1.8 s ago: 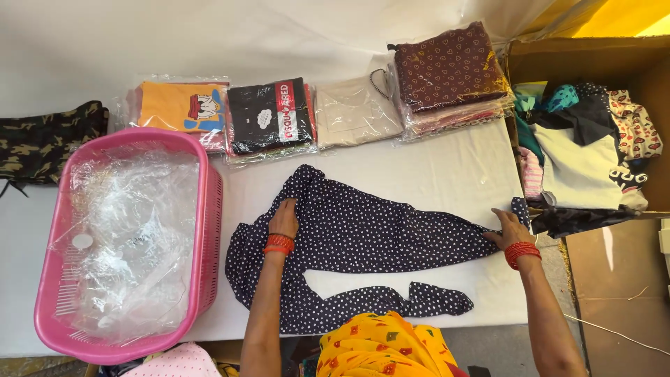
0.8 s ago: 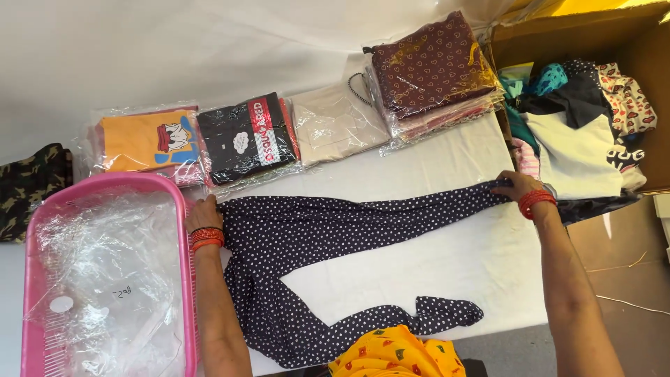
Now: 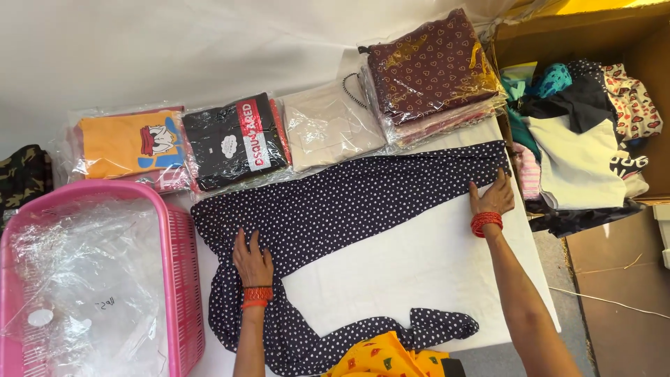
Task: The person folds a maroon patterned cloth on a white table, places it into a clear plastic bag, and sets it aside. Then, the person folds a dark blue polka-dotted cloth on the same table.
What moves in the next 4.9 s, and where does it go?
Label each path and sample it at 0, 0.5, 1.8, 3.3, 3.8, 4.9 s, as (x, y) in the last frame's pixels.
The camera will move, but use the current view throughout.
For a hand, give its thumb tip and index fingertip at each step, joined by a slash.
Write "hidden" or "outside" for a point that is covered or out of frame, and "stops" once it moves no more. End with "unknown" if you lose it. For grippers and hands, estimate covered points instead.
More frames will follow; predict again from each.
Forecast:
dark blue polka-dotted pants: (319, 220) (310, 236) (349, 227) (353, 311) (351, 305) (352, 277)
left hand: (263, 249)/(254, 232) (289, 344)/(284, 329) (229, 302)/(220, 297) outside (300, 284)/(310, 276) (331, 338)/(320, 315)
right hand: (476, 179)/(505, 164) (427, 282)/(431, 257) (564, 171)/(556, 169) (570, 309)/(595, 314) (517, 270)/(514, 252) (467, 277)/(479, 255)

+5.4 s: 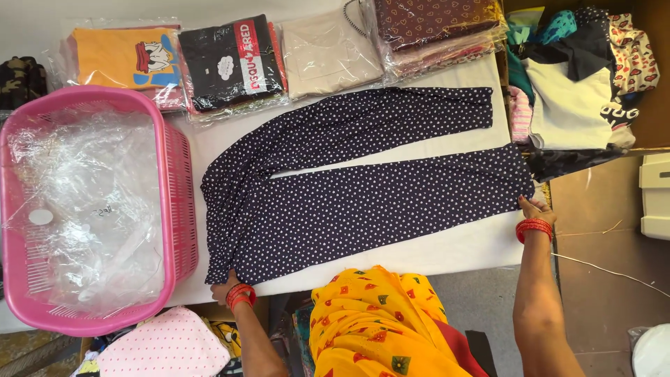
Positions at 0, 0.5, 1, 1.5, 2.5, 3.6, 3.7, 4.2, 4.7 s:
dark blue polka-dotted pants: (345, 197) (342, 194) (343, 210) (342, 204) stops
left hand: (229, 271)/(218, 286) (211, 274)/(202, 280) (217, 284)/(191, 274) (257, 249)/(238, 241) (271, 244)/(242, 246) (284, 243)/(263, 235) (302, 225)/(285, 214) (255, 207)/(240, 193) (295, 260)/(279, 243)
right hand: (520, 195)/(531, 197) (525, 199)/(538, 206) (538, 209)/(563, 209) (463, 198)/(462, 192) (411, 209)/(409, 201) (472, 247)/(478, 236) (419, 232)/(424, 210) (481, 177)/(496, 158) (421, 238)/(425, 214)

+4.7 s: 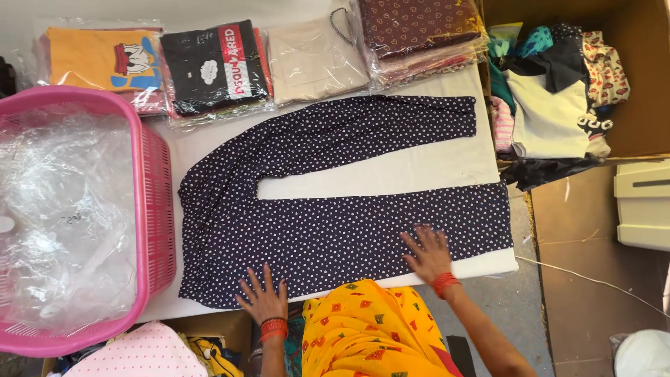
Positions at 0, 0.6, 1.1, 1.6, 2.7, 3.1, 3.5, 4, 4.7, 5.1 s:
dark blue polka-dotted pants: (330, 218) (330, 218) (325, 221) (323, 212) (347, 240) (349, 248) (353, 251) (355, 244) (359, 233) (357, 231)
left hand: (281, 279)/(264, 263) (216, 209)/(207, 191) (213, 183)/(206, 162) (186, 212)/(184, 196) (196, 266)/(183, 266) (199, 302)/(186, 300) (197, 308)/(179, 313) (282, 228)/(284, 216) (262, 201)/(257, 203) (270, 211)/(262, 196)
right hand: (409, 254)/(412, 230) (458, 145)/(465, 127) (454, 115)/(451, 102) (482, 117)/(475, 109) (509, 211)/(514, 200) (507, 242)/(513, 233) (508, 245)/(530, 238) (478, 206)/(478, 188) (495, 191)/(497, 184) (493, 193)/(491, 175)

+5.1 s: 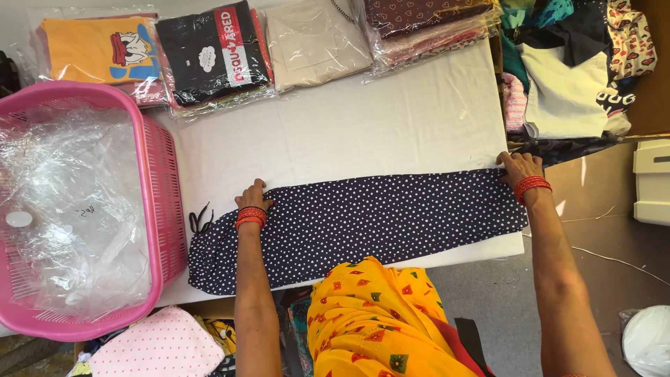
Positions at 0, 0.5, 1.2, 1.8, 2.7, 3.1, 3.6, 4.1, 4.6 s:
dark blue polka-dotted pants: (358, 220) (357, 196) (352, 199) (360, 200) (363, 204) (362, 204) (359, 195) stops
left hand: (270, 200)/(262, 185) (255, 169)/(253, 164) (215, 269)/(203, 273) (215, 267)/(200, 278) (203, 268)/(192, 270) (212, 265)/(191, 263) (364, 259)/(366, 233) (343, 192)/(342, 170) (322, 157)/(318, 137)
right hand: (501, 179)/(499, 160) (506, 144)/(506, 142) (512, 201)/(513, 204) (517, 187)/(522, 196) (529, 190)/(539, 197) (527, 189)/(546, 193) (433, 179)/(433, 158) (437, 199)/(435, 178) (476, 153)/(492, 137)

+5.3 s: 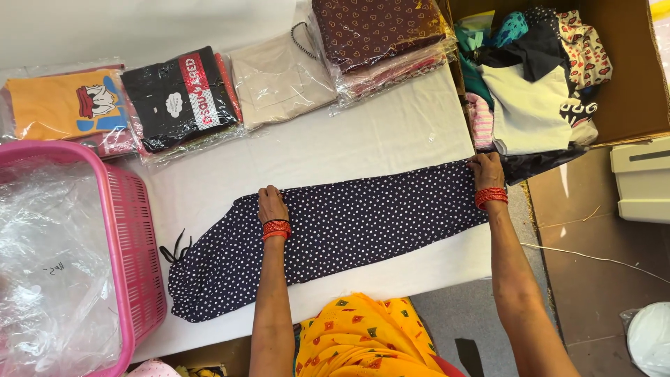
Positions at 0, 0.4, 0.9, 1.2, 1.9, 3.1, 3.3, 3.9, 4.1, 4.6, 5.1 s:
dark blue polka-dotted pants: (335, 228) (339, 230) (337, 231) (338, 235) (299, 252) (358, 228) (355, 229) (349, 231) (350, 229) (341, 238) (341, 238)
left hand: (280, 195)/(278, 193) (339, 225)/(327, 207) (358, 259)/(352, 234) (344, 258)/(341, 244) (316, 235)/(302, 234) (341, 196)/(332, 186) (324, 221)/(305, 210) (314, 234)/(312, 222) (320, 231)/(313, 228) (304, 230)/(297, 225) (309, 258)/(309, 246)
right hand: (469, 162)/(472, 158) (446, 187)/(462, 165) (488, 186)/(481, 195) (488, 193)/(497, 195) (305, 314)/(297, 287) (418, 249)/(420, 239) (415, 262)/(418, 249) (416, 281)/(413, 263) (410, 288)/(410, 270) (377, 241)/(376, 214) (391, 211)/(392, 189)

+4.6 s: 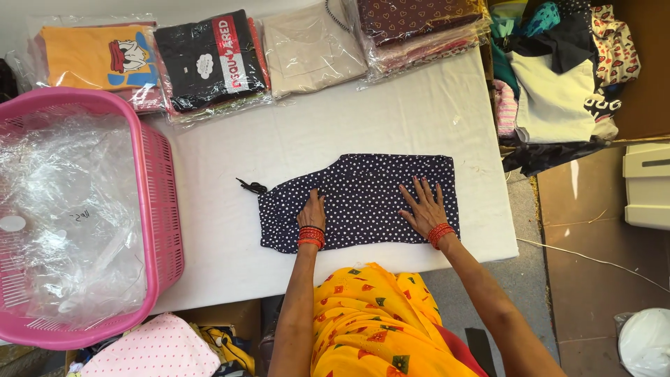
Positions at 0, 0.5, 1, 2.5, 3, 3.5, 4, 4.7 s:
left hand: (323, 196)/(316, 192) (328, 224)/(328, 212) (367, 205)/(362, 182) (321, 188)/(348, 175) (325, 208)/(314, 190) (294, 194)/(341, 172) (340, 260)/(333, 234) (314, 223)/(303, 204)
right hand: (397, 212)/(398, 185) (413, 184)/(416, 162) (375, 215)/(377, 190) (418, 251)/(418, 228) (388, 260)/(375, 244) (362, 229)/(358, 207) (311, 206)/(300, 184) (404, 213)/(422, 196)

